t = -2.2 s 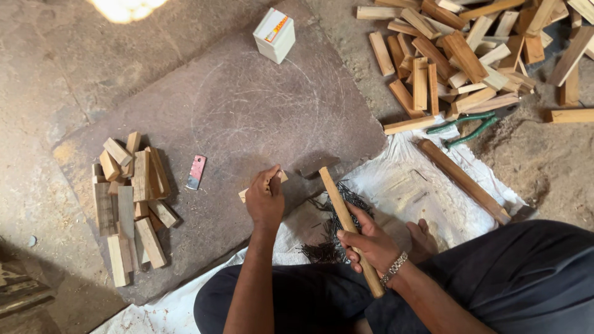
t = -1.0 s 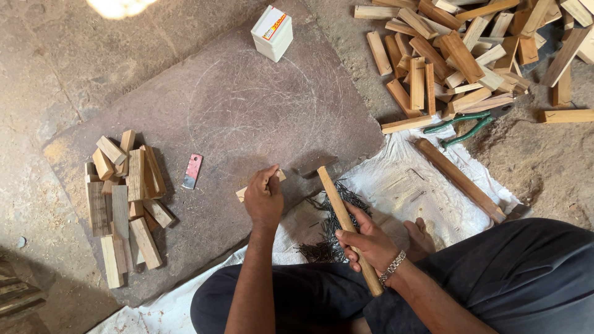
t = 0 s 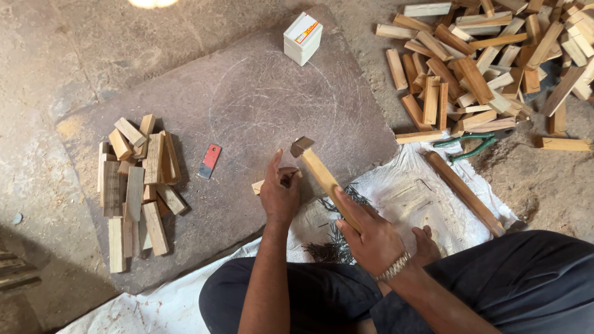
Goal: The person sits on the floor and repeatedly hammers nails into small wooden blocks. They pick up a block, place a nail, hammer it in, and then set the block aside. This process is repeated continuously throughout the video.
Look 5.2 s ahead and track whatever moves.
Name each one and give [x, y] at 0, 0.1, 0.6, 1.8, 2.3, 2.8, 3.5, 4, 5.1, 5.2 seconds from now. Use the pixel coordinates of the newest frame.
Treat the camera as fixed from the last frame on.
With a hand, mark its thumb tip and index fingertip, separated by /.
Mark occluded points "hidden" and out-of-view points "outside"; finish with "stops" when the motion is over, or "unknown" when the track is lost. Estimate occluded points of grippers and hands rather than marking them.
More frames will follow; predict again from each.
wooden-handled hammer: [334, 191] [338, 197] [348, 207] [344, 201] [353, 211] [355, 211] [352, 214] [354, 216] [350, 206] [350, 205]
small pale wooden block: [277, 181] [277, 181] [277, 180] [273, 167] [459, 71] stops
small pale wooden block: [156, 228] [156, 228] [156, 228] [156, 228] [156, 228] [167, 199] [280, 175] [278, 175] stops
left hand: [297, 175]/[279, 151] [298, 175]/[277, 150] [287, 176]/[271, 151] [269, 170]/[266, 163] [336, 147]/[323, 130] [182, 195]/[165, 202] [256, 185]/[261, 188] [262, 186]/[254, 185] [345, 232]/[336, 222] [344, 232]/[336, 223]
right hand: [339, 226]/[341, 191] [340, 226]/[344, 194] [345, 230]/[353, 205] [330, 219]/[340, 184] [345, 223]/[352, 194] [350, 223]/[354, 194] [347, 228]/[353, 199] [347, 228]/[355, 200] [340, 222]/[347, 192] [339, 222]/[347, 193]

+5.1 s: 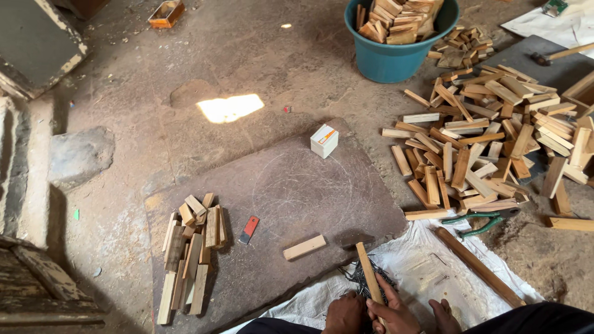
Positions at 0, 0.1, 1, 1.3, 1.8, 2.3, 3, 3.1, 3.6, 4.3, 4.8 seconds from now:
wooden-handled hammer: [373, 283] [373, 283] [373, 301] [374, 305] [375, 307] [368, 282] [361, 271] [355, 272] [366, 264] [352, 269] [377, 281]
left hand: [370, 313]/[361, 302] [369, 313]/[361, 303] [315, 253]/[316, 248] [315, 249]/[316, 242] [318, 248]/[318, 244] [322, 251]/[322, 240] [324, 249]/[314, 229] [324, 250]/[314, 229] [324, 257]/[310, 225] [322, 255]/[305, 223] [306, 245]/[297, 233]
right hand: [363, 299]/[370, 270] [362, 299]/[370, 271] [367, 316]/[374, 286] [366, 319]/[375, 290] [368, 319]/[376, 291] [366, 309]/[370, 272] [361, 299]/[363, 267] [362, 303]/[361, 268] [368, 298]/[373, 266] [363, 300]/[359, 270] [368, 300]/[374, 262]

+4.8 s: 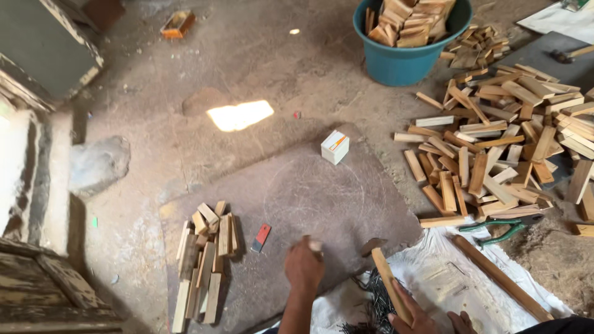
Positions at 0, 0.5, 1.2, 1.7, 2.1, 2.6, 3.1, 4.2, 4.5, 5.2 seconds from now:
wooden-handled hammer: [393, 289] [387, 285] [383, 278] [380, 288] [394, 305] [388, 311] [390, 317] [368, 275] [366, 270] [376, 281]
small pale wooden block: [313, 248] [317, 271] [315, 258] stops
small dark nail: hidden hidden hidden hidden hidden [336, 281] [313, 262] [325, 261] [326, 260] hidden
left hand: [318, 252]/[310, 240] [305, 267]/[312, 258] [383, 322]/[375, 311] [386, 306]/[379, 298] [366, 309]/[369, 304] [339, 280]/[338, 276] [323, 255]/[322, 251] [333, 256]/[318, 238] [335, 257]/[317, 237] [327, 258]/[314, 235]
right hand: [383, 309]/[389, 270] [368, 297]/[379, 257] [380, 300]/[386, 261] [372, 309]/[373, 266] [386, 320]/[391, 288] [380, 325]/[387, 293] [382, 330]/[387, 298] [375, 313]/[375, 275] [372, 305]/[370, 267] [373, 304]/[377, 277]

